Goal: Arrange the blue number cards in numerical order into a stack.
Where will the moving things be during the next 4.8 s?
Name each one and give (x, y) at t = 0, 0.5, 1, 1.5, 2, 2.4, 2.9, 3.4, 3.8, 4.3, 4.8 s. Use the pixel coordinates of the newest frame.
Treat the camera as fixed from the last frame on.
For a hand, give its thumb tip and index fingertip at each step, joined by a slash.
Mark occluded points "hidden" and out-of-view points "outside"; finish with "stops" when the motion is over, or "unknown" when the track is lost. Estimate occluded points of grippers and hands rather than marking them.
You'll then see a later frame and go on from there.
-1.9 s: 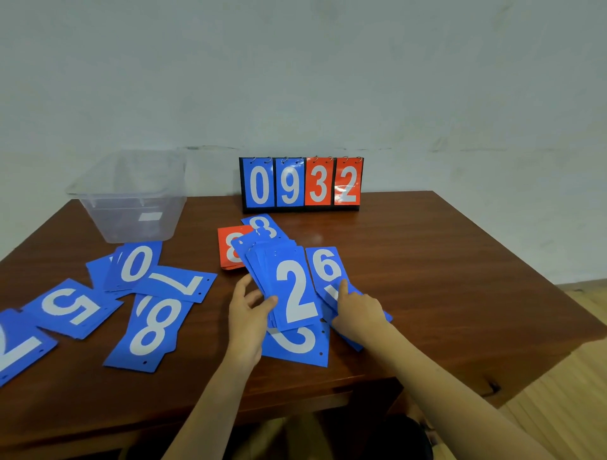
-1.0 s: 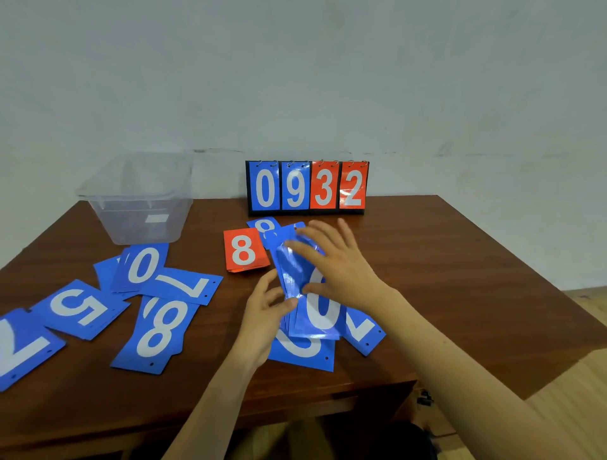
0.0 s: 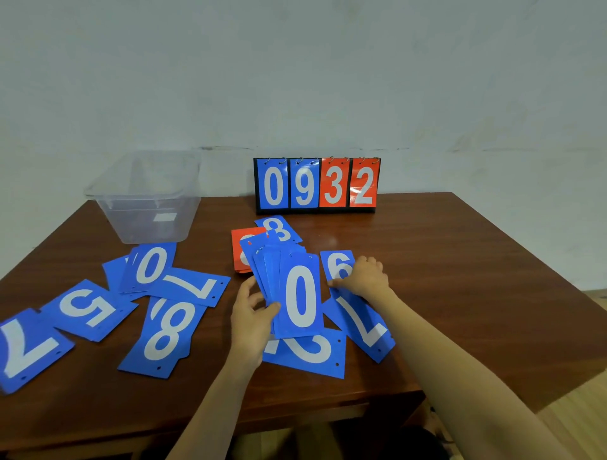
stack of blue number cards: (289, 287) (285, 288) (283, 286) (281, 285) (281, 281) (292, 282) (294, 284) (306, 293) (320, 300) (322, 300) (292, 298)
blue number card 0: (301, 295) (296, 295) (295, 293) (292, 293) (291, 286) hidden hidden hidden hidden hidden hidden
blue number card 6/8: (340, 269) (343, 270) (344, 269) (334, 257) (315, 278) (311, 300) (302, 294) (314, 302) (326, 309) hidden hidden
blue number card 7/6: (360, 322) (360, 322) (360, 322) (360, 322) (360, 322) (360, 322) (360, 322) (371, 327) (384, 337) (338, 318) (300, 309)
left hand: (282, 298)/(263, 276) (278, 297)/(260, 277) (277, 296)/(259, 276) (274, 296)/(256, 276) (275, 290)/(257, 268) (288, 291)/(274, 267) (284, 292)/(270, 268) (297, 299)/(283, 276) (309, 305)/(294, 280) (314, 312)/(303, 280) (287, 308)/(271, 279)
right hand: (329, 280)/(360, 263) (327, 281)/(361, 262) (331, 275)/(358, 260) (337, 248)/(342, 248) (337, 271)/(325, 266) (329, 295)/(317, 294) (352, 285)/(342, 272) (368, 374)/(360, 313) (402, 353)/(392, 348) (340, 287)/(356, 272) (306, 280)/(334, 245)

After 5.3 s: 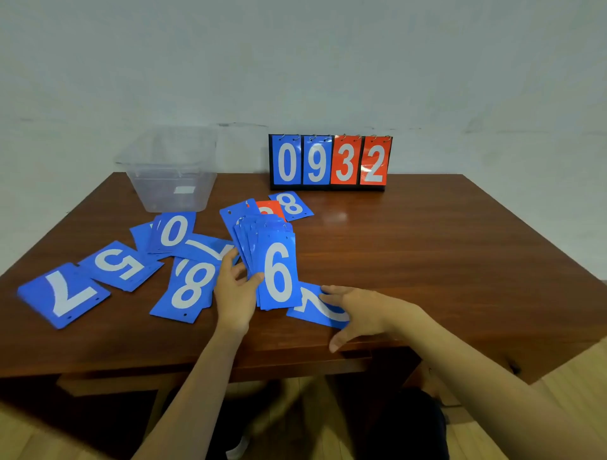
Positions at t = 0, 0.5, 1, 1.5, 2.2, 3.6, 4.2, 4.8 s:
stack of blue number cards: (269, 260) (284, 268) (296, 273) (290, 263) (261, 228) (294, 278) (299, 263) (290, 240)
blue number card 7/6: (278, 270) (290, 278) (302, 283) hidden hidden hidden hidden hidden
blue number card 2: (320, 304) (352, 306) (365, 282) (309, 260) (271, 236) (303, 280) hidden hidden
blue number card 8/9: (290, 204) (290, 204) (290, 204) (290, 204) (287, 202) (353, 317) (307, 267) (292, 246)
left hand: (263, 271)/(239, 248) (276, 277)/(255, 253) (287, 281)/(270, 257) (283, 270)/(269, 247) (254, 235)/(237, 218) (286, 288)/(269, 258) (289, 276)/(273, 252) (270, 254)/(265, 237)
right hand: (327, 344)/(317, 290) (352, 338)/(351, 294) (390, 273)/(379, 269) (337, 260)/(322, 257) (296, 217)/(296, 205) (355, 278)/(356, 269) (320, 239)/(345, 219) (302, 243)/(305, 226)

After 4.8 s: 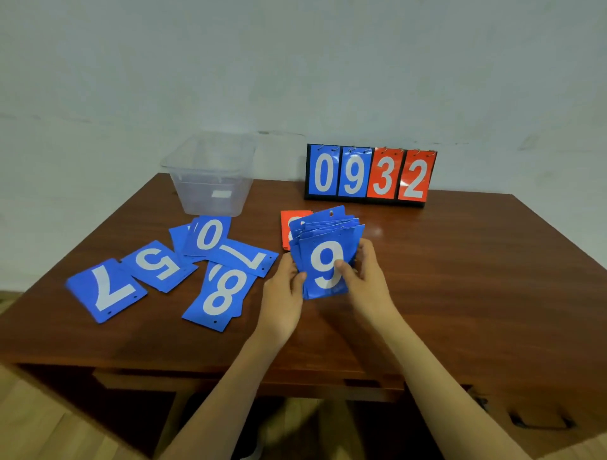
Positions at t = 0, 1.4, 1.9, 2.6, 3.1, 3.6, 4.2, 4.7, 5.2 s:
stack of blue number cards: (325, 256) (337, 270) (337, 273) (331, 267) (305, 258) (312, 260) (331, 269) (328, 259) (317, 261)
blue number card 8/9: (327, 263) (338, 276) (337, 279) (330, 271) (306, 260) (311, 261) (331, 270) (327, 261) hidden
blue number card 7: (244, 257) (244, 257) (244, 257) (244, 257) (244, 257) (250, 259) (241, 264) (295, 229) (311, 265)
left hand: (304, 269)/(300, 251) (333, 280)/(325, 237) (329, 283)/(313, 242) (322, 275)/(320, 237) (280, 264)/(275, 243) (245, 261)/(255, 238) (246, 266)/(253, 244) (281, 226)/(278, 221) (304, 256)/(289, 241)
right hand: (337, 260)/(342, 243) (343, 264)/(349, 227) (345, 268)/(369, 226) (338, 273)/(342, 250) (315, 264)/(325, 226) (322, 264)/(329, 231) (341, 274)/(351, 245) (336, 266)/(349, 236) (337, 257)/(336, 239)

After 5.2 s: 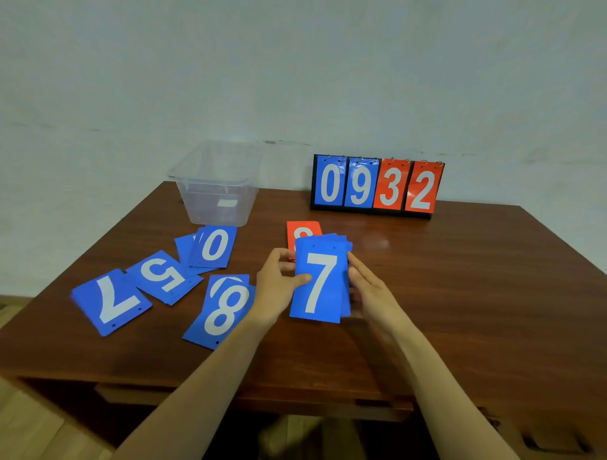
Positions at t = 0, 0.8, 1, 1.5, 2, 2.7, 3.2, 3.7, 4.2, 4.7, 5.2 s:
stack of blue number cards: (324, 275) (315, 286) (312, 286) (323, 280) (320, 293) (311, 281) (305, 287) (305, 285) (308, 285) (291, 291) (254, 294)
blue number card 7: (319, 280) (310, 289) (306, 290) (320, 284) hidden hidden hidden hidden hidden hidden hidden
blue number card 8: (224, 312) (222, 314) (221, 315) (275, 288) (306, 299) (305, 285) (300, 292) (299, 290) (302, 290) (286, 294) hidden
blue number card 3: (224, 284) (224, 284) (224, 284) (224, 284) (224, 284) (224, 284) (222, 313) (244, 316) (231, 325) (251, 297) (242, 306)
left hand: (312, 270)/(296, 255) (223, 319)/(205, 294) (212, 314)/(200, 292) (263, 259)/(278, 260) (323, 272)/(341, 254) (277, 274)/(268, 240) (212, 318)/(248, 288) (244, 323)/(257, 287) (254, 321)/(243, 297) (241, 283)/(237, 281) (236, 285)/(217, 268)
right hand: (345, 272)/(344, 253) (325, 294)/(337, 260) (321, 294)/(333, 260) (331, 287)/(343, 253) (328, 289)/(327, 264) (321, 287)/(330, 257) (316, 292)/(324, 262) (316, 290)/(324, 261) (319, 289)/(326, 259) (300, 294)/(304, 262) (275, 289)/(280, 256)

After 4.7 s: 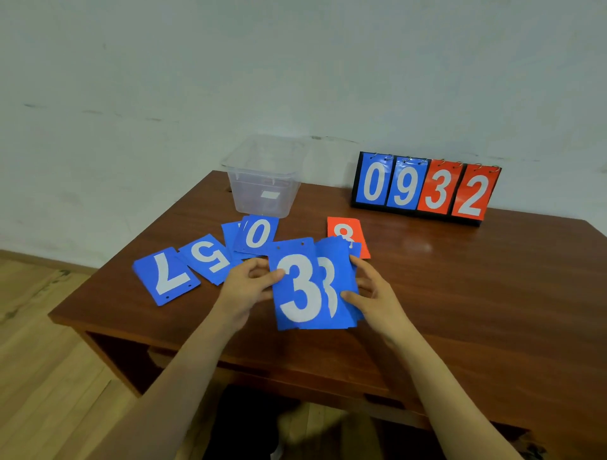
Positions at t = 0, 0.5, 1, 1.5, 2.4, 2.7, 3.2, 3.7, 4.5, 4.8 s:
stack of blue number cards: (331, 284) (296, 283) (297, 266) (314, 247) (335, 244) (328, 255) (324, 259) (316, 261) (336, 255) (326, 263)
blue number card 3: (297, 285) (272, 290) (271, 264) (290, 230) (322, 235) hidden hidden hidden hidden hidden
blue number card 0/9: (258, 234) (258, 234) (258, 234) (259, 235) (288, 253) (310, 267) (321, 266) (314, 268) hidden hidden
blue number card 0/9: hidden hidden hidden hidden hidden (260, 226) (260, 226) (262, 236) (296, 266) (307, 266)
left hand: (285, 271)/(281, 268) (280, 273)/(263, 255) (282, 249)/(270, 235) (277, 258)/(264, 243) (291, 211)/(301, 198) (318, 228)/(328, 214) (280, 228)/(277, 211) (270, 259)/(266, 253) (308, 224)/(311, 219) (316, 224)/(318, 216)
right hand: (340, 288)/(346, 258) (316, 280)/(323, 249) (307, 266)/(312, 238) (322, 249)/(332, 227) (345, 244)/(352, 208) (332, 251)/(328, 244) (330, 259)/(335, 248) (321, 259)/(328, 247) (336, 252)/(331, 241) (321, 267)/(329, 247)

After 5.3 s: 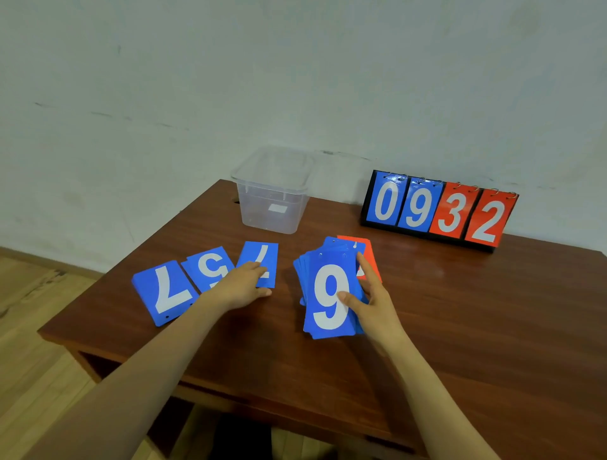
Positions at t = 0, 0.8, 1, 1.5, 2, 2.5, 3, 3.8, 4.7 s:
stack of blue number cards: (331, 289) (338, 284) (347, 288) (360, 293) (360, 293) (359, 293) (356, 300) (358, 295) (339, 303)
blue number card 0/9: (331, 295) (338, 292) (351, 297) (370, 303) (372, 306) (371, 307) (366, 314) (366, 308) hidden
blue number card 7: (258, 264) (281, 296) (287, 313) (294, 304) (294, 292) (267, 305) (261, 310) (304, 282) (339, 314)
blue number card 8: hidden (256, 319) (261, 331) (290, 331) (292, 325) stops
left hand: (270, 290)/(265, 263) (283, 308)/(289, 297) (288, 305)/(290, 271) (299, 316)/(296, 268) (300, 304)/(289, 256) (287, 306)/(249, 270) (262, 314)/(273, 285) (292, 265)/(290, 262) (331, 297)/(315, 268)
right hand: (338, 292)/(352, 259) (347, 287)/(361, 256) (354, 289)/(368, 259) (367, 292)/(381, 264) (367, 293)/(384, 266) (366, 293)/(385, 267) (361, 299)/(376, 266) (364, 296)/(382, 266) (348, 305)/(371, 267)

